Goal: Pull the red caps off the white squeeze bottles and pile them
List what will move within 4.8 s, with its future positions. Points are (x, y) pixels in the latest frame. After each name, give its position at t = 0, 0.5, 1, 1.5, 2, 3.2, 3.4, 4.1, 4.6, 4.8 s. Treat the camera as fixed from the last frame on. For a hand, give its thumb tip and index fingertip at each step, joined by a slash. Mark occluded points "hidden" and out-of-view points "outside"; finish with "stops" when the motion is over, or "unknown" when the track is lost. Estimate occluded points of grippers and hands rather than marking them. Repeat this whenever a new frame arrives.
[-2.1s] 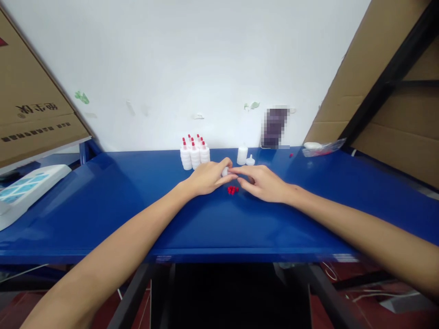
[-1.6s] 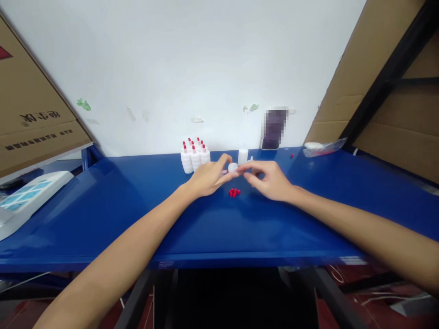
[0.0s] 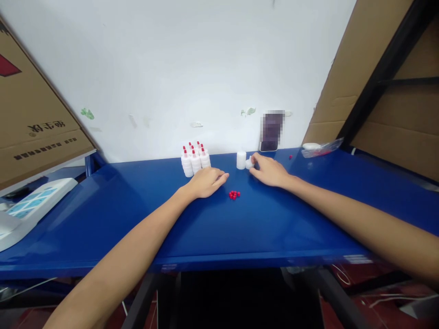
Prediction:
white nozzle top: hidden hidden hidden hidden (223, 175) (234, 183) (234, 176) (235, 170) (225, 172) (224, 173)
small red cap: hidden hidden hidden hidden (227, 170) hidden hidden hidden (246, 189) (246, 189)
left hand: (229, 175)/(218, 186) (230, 176)/(219, 187) (230, 177)/(220, 187) (230, 177)/(218, 186) (226, 176)/(227, 177) (230, 177)/(231, 178) (229, 179)/(235, 175) (228, 173)/(235, 170) (230, 177)/(228, 171) (230, 177)/(228, 171)
right hand: (252, 170)/(252, 167) (252, 170)/(248, 164) (252, 168)/(246, 161) (250, 170)/(244, 162) (238, 179)/(238, 183) (237, 176)/(247, 186) (238, 173)/(244, 181) (239, 166)/(246, 179) (248, 192)/(249, 191) (250, 193)/(248, 192)

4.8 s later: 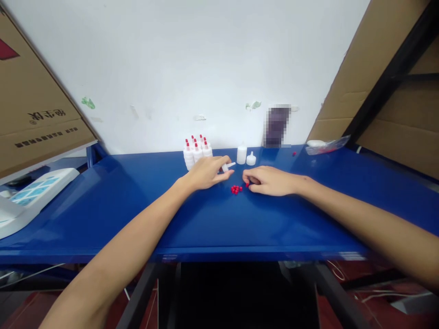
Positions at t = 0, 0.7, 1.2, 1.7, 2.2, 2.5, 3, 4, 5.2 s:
white nozzle top: (226, 167) (233, 172) (235, 172) (232, 170) (249, 157) (254, 150) (252, 157) stops
small red cap: hidden hidden hidden hidden (228, 167) (231, 167) (238, 168) hidden (240, 185)
left hand: (232, 172)/(230, 166) (237, 179)/(236, 175) (241, 178)/(238, 173) (239, 176)/(233, 169) (238, 166)/(233, 163) (229, 167)/(227, 177) (238, 170)/(234, 178) (239, 178)/(234, 185) (231, 173)/(225, 180)
right hand: (252, 188)/(250, 187) (246, 184)/(245, 187) (248, 177)/(247, 180) (246, 179)/(235, 167) (256, 159)/(246, 151) (261, 156)/(253, 146) (253, 159)/(250, 155) (241, 184)/(250, 191) (244, 186)/(239, 185)

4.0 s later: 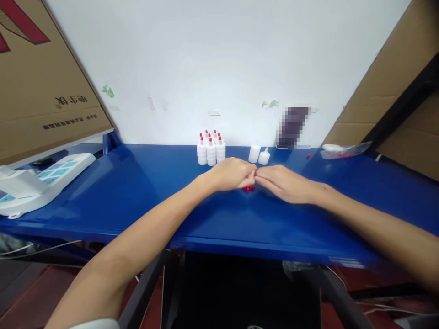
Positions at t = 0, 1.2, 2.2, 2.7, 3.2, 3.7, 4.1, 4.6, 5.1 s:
white nozzle top: hidden (241, 170) (243, 171) (252, 163) (271, 148) (265, 149) stops
left hand: (251, 175)/(245, 182) (242, 169)/(235, 176) (249, 169)/(240, 176) (253, 164)/(256, 159) (247, 167)/(239, 177) (241, 169)/(238, 174) (241, 170)/(239, 174) (242, 170)/(239, 174) (244, 169)/(245, 172)
right hand: (254, 181)/(261, 189) (255, 184)/(249, 183) (257, 180)/(253, 182) (259, 173)/(251, 172) (274, 153)/(269, 146) (269, 155)/(262, 146) (269, 156)/(263, 144) (267, 158)/(260, 150) (269, 158)/(261, 151)

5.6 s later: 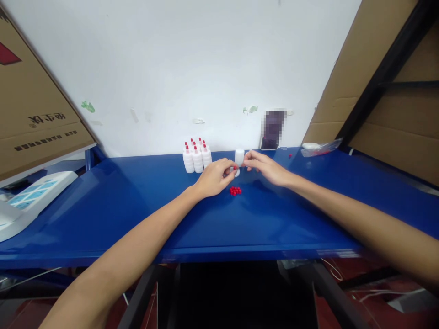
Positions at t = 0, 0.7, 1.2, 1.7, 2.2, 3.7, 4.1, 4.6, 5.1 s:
white nozzle top: (236, 172) (243, 166) (244, 169) (244, 170) (245, 165) (250, 154) stops
small red cap: (235, 167) (235, 167) hidden hidden hidden (231, 187) stops
left hand: (235, 172)/(238, 172) (237, 169)/(242, 167) (237, 173)/(233, 176) (239, 170)/(232, 181) (230, 179)/(217, 190) (227, 188)/(229, 190) (221, 174)/(227, 177) (209, 155)/(210, 155) (212, 160)/(211, 152)
right hand: (243, 162)/(245, 166) (237, 170)/(243, 165) (241, 173)/(239, 169) (247, 172)/(239, 172) (244, 168)/(239, 171) (256, 149)/(257, 151) (256, 155)/(252, 140) (251, 165)/(249, 139) (251, 166)/(244, 142)

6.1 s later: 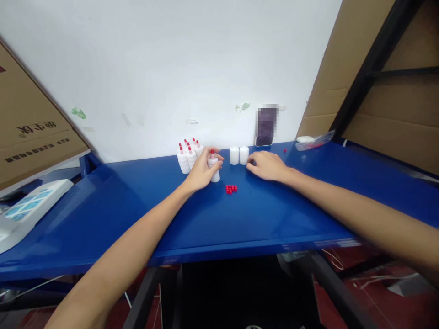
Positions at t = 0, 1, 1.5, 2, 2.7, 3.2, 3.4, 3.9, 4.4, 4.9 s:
stack of white nozzle tops: (214, 169) (224, 175) (225, 174) (227, 174) (219, 172) stops
small red cap: (211, 152) (232, 167) hidden hidden (239, 187) (237, 191) (238, 193) (236, 193) stops
left hand: (222, 162)/(221, 152) (229, 177)/(229, 172) (230, 176)/(226, 175) (231, 177)/(230, 176) (224, 173)/(225, 167) stops
right hand: (249, 164)/(249, 168) (230, 177)/(232, 171) (230, 173)/(234, 175) (232, 174)/(234, 178) (240, 187)/(246, 190) (243, 196)/(250, 196) (242, 197)/(248, 197) (238, 196)/(248, 191) (239, 193)/(247, 190) (236, 192)/(247, 189)

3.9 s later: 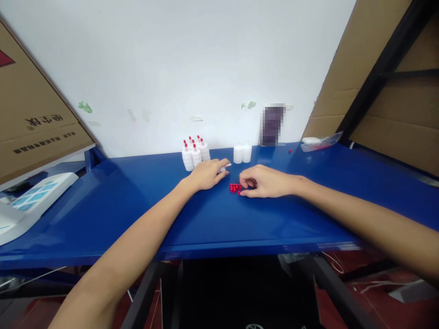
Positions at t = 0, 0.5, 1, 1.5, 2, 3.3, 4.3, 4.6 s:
white nozzle top: (226, 167) (225, 167) (226, 168) (226, 167) (232, 169) (254, 159) stops
small red cap: hidden hidden hidden hidden hidden (231, 165) (244, 180) (248, 190)
right hand: (241, 195)/(251, 190) (242, 192)/(250, 189) (239, 191)/(251, 188) (246, 190)/(253, 188) (239, 172)/(241, 170) (258, 155)/(261, 161) (245, 180)/(251, 182) (247, 196)/(257, 196)

